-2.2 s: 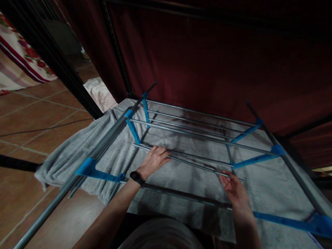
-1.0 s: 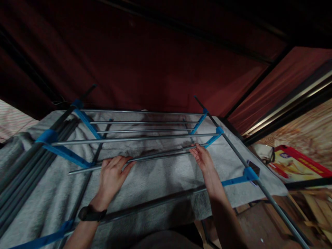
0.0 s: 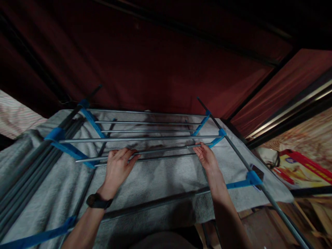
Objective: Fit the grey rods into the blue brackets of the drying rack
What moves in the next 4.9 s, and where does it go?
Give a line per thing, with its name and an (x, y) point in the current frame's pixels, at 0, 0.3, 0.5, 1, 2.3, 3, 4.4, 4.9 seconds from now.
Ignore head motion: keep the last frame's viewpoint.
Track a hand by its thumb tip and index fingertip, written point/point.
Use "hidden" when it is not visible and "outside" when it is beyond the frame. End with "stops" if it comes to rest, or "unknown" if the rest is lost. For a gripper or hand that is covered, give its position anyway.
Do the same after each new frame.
grey metal rod: (150, 151) (152, 152) (159, 151) (154, 151) (156, 150) (157, 150) (134, 150) (135, 151)
drying rack frame with blue brackets: (151, 156) (151, 156) (151, 156) (151, 156) (147, 157) (148, 158) (142, 158) (142, 158)
left hand: (139, 155)/(138, 154) (140, 155)/(139, 153) (141, 155)/(139, 153) (141, 154)/(139, 151) (52, 146)/(76, 148) (47, 146)/(78, 150) (57, 146)/(77, 146) (61, 148)/(76, 150)

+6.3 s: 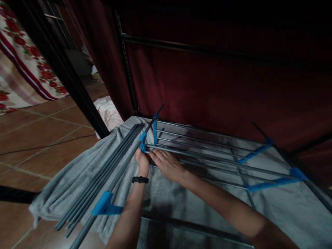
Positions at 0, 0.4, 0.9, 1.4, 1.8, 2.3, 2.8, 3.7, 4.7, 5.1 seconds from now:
grey metal rod: (205, 165) (209, 164) (215, 170) stops
left hand: (140, 143)/(144, 149) (138, 143)/(146, 146) (134, 136)/(147, 139) (135, 136)/(145, 143) (136, 136)/(143, 143) (136, 136)/(143, 144) (136, 136)/(143, 145) (135, 136)/(142, 142) (139, 148)/(145, 149) (144, 162)/(142, 161)
right hand: (158, 163)/(148, 156) (168, 160)/(160, 154) (170, 151)/(164, 150) (167, 151)/(162, 149) (165, 150)/(162, 147) (165, 150)/(163, 149) (165, 150)/(161, 149) (169, 151)/(169, 150) (195, 195)/(186, 189) (198, 196)/(191, 192)

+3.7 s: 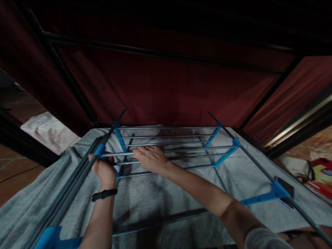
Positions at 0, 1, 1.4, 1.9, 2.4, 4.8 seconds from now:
drying rack frame with blue brackets: (169, 167) (173, 168) (176, 168) (176, 168) (176, 168) (174, 159)
left hand: (89, 154)/(101, 157) (98, 165)/(107, 164) (112, 178)/(109, 177) (130, 188)/(127, 184) (146, 194)/(147, 188) (125, 167)/(117, 160)
right hand: (133, 158)/(135, 156) (171, 190)/(163, 188) (176, 189)/(170, 189) stops

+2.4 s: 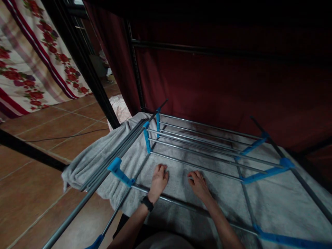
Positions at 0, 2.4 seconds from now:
drying rack frame with blue brackets: (197, 163) (198, 155)
left hand: (166, 172)/(168, 169) (156, 145)/(152, 138)

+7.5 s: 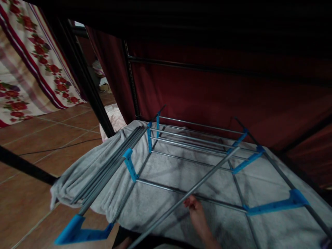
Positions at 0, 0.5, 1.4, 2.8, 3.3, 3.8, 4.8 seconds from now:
grey metal rod: (183, 199) (204, 201) (195, 192) (190, 193) (185, 187) (185, 184) (197, 171)
right hand: (186, 200)/(182, 203) (200, 192)/(196, 192) (199, 195)/(198, 195) (200, 193)/(199, 194) (210, 184)/(210, 182) (225, 178)/(224, 177) (227, 179)/(227, 182)

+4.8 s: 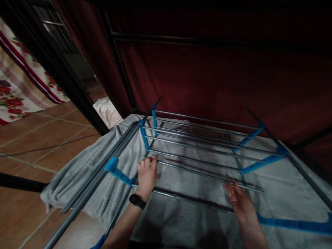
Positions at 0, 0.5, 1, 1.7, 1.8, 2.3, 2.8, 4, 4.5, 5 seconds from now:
grey metal rod: (200, 174) (202, 170) (203, 165) (202, 163) (202, 163) (202, 161) (202, 161) (192, 154) (191, 153) (189, 153)
left hand: (154, 165)/(156, 157) (156, 155)/(153, 156) (158, 146)/(155, 146) (156, 146)/(154, 145) (156, 146)/(154, 145) (156, 145)/(153, 147) (155, 149)/(153, 150) (165, 152)/(168, 147) (174, 156)/(178, 151) (205, 161)/(214, 157)
right hand: (234, 182)/(234, 184) (231, 180)/(230, 181) (229, 174)/(229, 175) (228, 172)/(228, 172) (228, 172)/(229, 173) (229, 169)/(230, 172) (229, 169)/(230, 172) (225, 160)/(226, 164) stops

